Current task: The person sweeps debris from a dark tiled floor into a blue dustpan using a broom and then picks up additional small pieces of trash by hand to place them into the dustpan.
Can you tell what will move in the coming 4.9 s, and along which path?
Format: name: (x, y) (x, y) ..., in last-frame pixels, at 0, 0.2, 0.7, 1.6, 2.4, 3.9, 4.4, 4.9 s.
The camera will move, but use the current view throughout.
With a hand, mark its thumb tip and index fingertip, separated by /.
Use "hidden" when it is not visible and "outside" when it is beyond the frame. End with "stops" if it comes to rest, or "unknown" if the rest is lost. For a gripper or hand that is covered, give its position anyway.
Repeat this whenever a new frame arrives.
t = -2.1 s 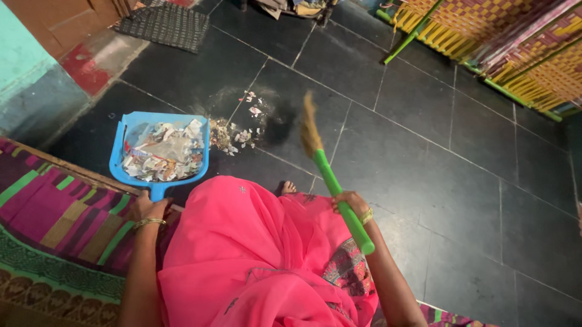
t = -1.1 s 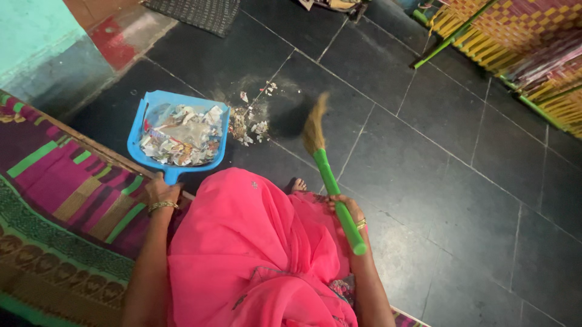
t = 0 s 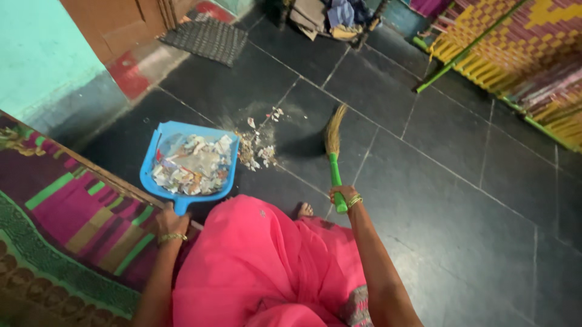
blue plastic dustpan: (190, 164) (191, 162) (197, 159) (200, 159) (195, 152) (208, 157) (202, 148) (200, 148)
grass broom with green handle: (334, 158) (324, 150) (303, 154) (333, 170) (355, 171) (309, 165) (335, 158) (315, 173)
pile of paper scraps and dust: (257, 145) (257, 145) (265, 139) (264, 140) (264, 140) (276, 157) (272, 144) (269, 141)
left hand: (189, 212)/(176, 206) (189, 214)/(173, 208) (194, 208)/(181, 204) (195, 207)/(182, 202) (190, 202)/(176, 195) (196, 206)/(183, 200) (198, 196)/(185, 194) (196, 195)/(185, 193)
right hand: (328, 187)/(328, 188) (317, 184)/(319, 184) (323, 208)/(325, 204) (329, 211)/(332, 212) (348, 204)/(347, 205) (371, 218)/(361, 205) (358, 225)/(360, 217) (329, 229)/(331, 224)

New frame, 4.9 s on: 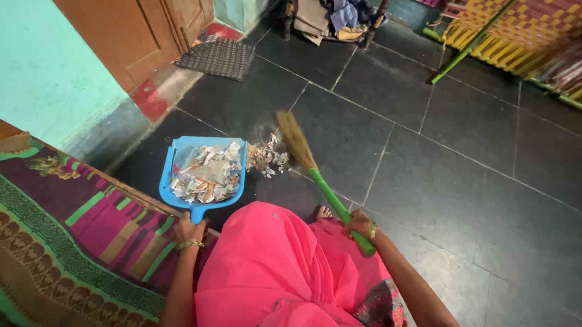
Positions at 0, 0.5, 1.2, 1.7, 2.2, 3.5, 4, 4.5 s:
blue plastic dustpan: (204, 174) (195, 164) (194, 168) (198, 170) (183, 136) (149, 177) (165, 169) (171, 171)
grass broom with green handle: (317, 178) (342, 181) (318, 186) (327, 207) (297, 208) (288, 206) (310, 229) (308, 211)
pile of paper scraps and dust: (267, 156) (260, 147) (257, 153) (235, 164) stops
left hand: (206, 219)/(196, 219) (200, 210)/(189, 211) (200, 213)/(187, 210) (208, 215)/(198, 213) (223, 179)/(212, 180) (208, 189)/(197, 193) (219, 186)/(205, 189) (222, 184)/(211, 188)
right hand: (342, 231)/(343, 226) (364, 228)/(363, 232) (359, 240)/(357, 241) (359, 252)/(359, 257) (347, 275)/(348, 271) (358, 276)/(349, 269) (348, 287)/(347, 287) (347, 268)/(340, 248)

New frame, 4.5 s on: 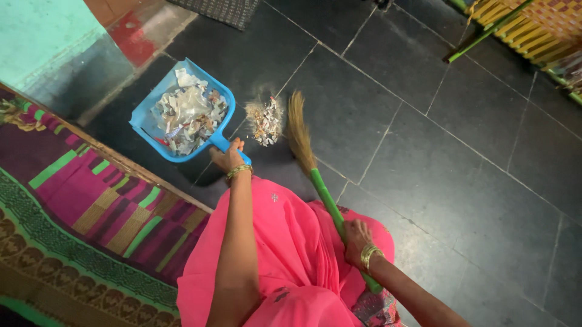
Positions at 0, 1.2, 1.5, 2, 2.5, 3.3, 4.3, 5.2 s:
blue plastic dustpan: (185, 113) (147, 108) (156, 107) (162, 105) (166, 107) (172, 105) (201, 116) (224, 111)
grass broom with green handle: (320, 185) (294, 154) (312, 209) (314, 180) (334, 208) (344, 182) (336, 139) (306, 167)
pile of paper scraps and dust: (265, 120) (265, 120) (265, 120) (265, 110) (263, 116) (265, 106) (261, 119) (272, 118)
left hand: (237, 139)/(224, 141) (212, 136)/(197, 138) (215, 136)/(201, 138) (217, 136)/(205, 138) (219, 138)/(206, 138) (223, 136)/(210, 137) (233, 143)/(222, 143) (246, 145)/(236, 144)
right hand: (348, 248)/(344, 227) (329, 211)/(335, 197) (320, 215)/(320, 208) (356, 211)/(357, 205) (369, 213)/(365, 207) (395, 226)/(401, 216) (358, 206)/(360, 205) (322, 203)/(337, 197)

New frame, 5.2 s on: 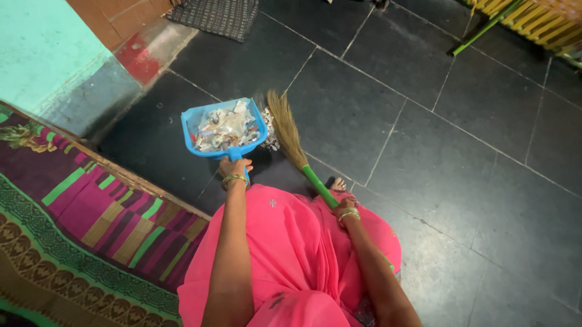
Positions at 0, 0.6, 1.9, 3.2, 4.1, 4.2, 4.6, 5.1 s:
blue plastic dustpan: (225, 129) (217, 129) (252, 150) (269, 191) (262, 191) stops
grass broom with green handle: (309, 174) (340, 157) (357, 242) (367, 234) (380, 224) (379, 218) (361, 222) (373, 230)
pile of paper scraps and dust: (270, 130) (266, 137) (309, 148) (343, 165) hidden hidden hidden hidden
left hand: (248, 158)/(239, 158) (243, 159)/(235, 159) (256, 191)/(250, 185) (239, 221)/(236, 213) (242, 216)/(233, 208) stops
right hand: (328, 207)/(342, 200) (372, 221)/(377, 216) (396, 302)/(400, 305) (386, 264)/(390, 262) (386, 252)/(399, 248) (384, 247)/(396, 243) (376, 248)/(386, 242) (388, 260)/(387, 250)

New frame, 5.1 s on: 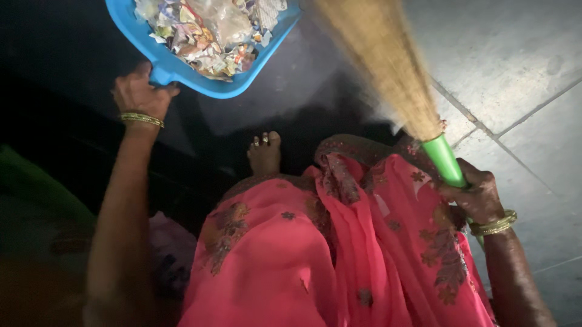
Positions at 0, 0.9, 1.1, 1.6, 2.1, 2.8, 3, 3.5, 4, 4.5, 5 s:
blue plastic dustpan: (204, 31) (165, 34) (164, 29) (185, 45) (236, 31) (183, 43) (184, 46) (214, 51) (235, 34) (120, 16) (156, 46)
grass broom with green handle: (426, 129) (476, 120) (481, 116) (509, 115) (435, 128) (490, 127) (479, 117) (460, 116) (450, 118) (453, 114) (486, 76)
left hand: (177, 86)/(152, 74) (153, 82)/(132, 73) (150, 80)/(134, 64) (154, 93)/(138, 88) (199, 81)/(176, 66) (160, 90)/(139, 82) (164, 95)/(143, 92) (188, 100)/(165, 77) (215, 81)/(186, 57) (154, 72)/(130, 63) (142, 110)/(117, 99)
right hand: (436, 189)/(439, 172) (450, 173)/(461, 172) (454, 169)/(465, 173) (473, 165)/(489, 170) (440, 192)/(441, 186) (463, 176)/(475, 179) (455, 169)/(471, 170) (438, 159)/(460, 156) (430, 164)/(453, 159) (434, 166)/(459, 156) (482, 154)/(500, 145)

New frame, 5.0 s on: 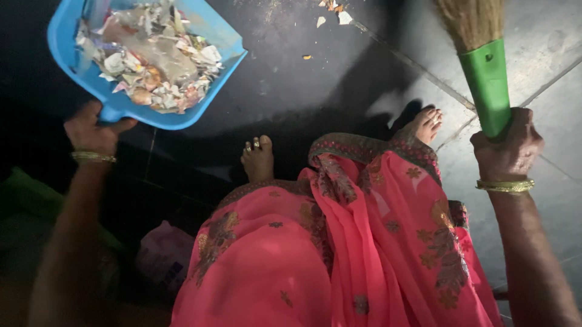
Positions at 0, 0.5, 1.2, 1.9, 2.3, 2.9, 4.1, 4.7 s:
blue plastic dustpan: (145, 60) (164, 49) (189, 77) (220, 48) (158, 46) (76, 40) (12, 51) (16, 44)
grass broom with green handle: (482, 56) (456, 124) (469, 127) (469, 135) (457, 125) (451, 110) (345, 77) (364, 134)
pile of paper scraps and dust: (334, 11) (278, 16) (320, 19) hidden hidden hidden hidden hidden
left hand: (137, 124)/(113, 115) (152, 108)/(126, 107) (171, 135)/(144, 128) (212, 105)/(189, 86) (168, 94)/(140, 68) (111, 74)/(91, 65) (66, 84)/(52, 82) (68, 82)/(56, 79)
right hand: (485, 137)/(503, 126) (478, 184)/(499, 176) (464, 189)/(481, 188) (463, 190)/(470, 185) (456, 185)/(457, 179) (460, 172)/(467, 166) (379, 139)/(378, 125) (414, 182)/(398, 168)

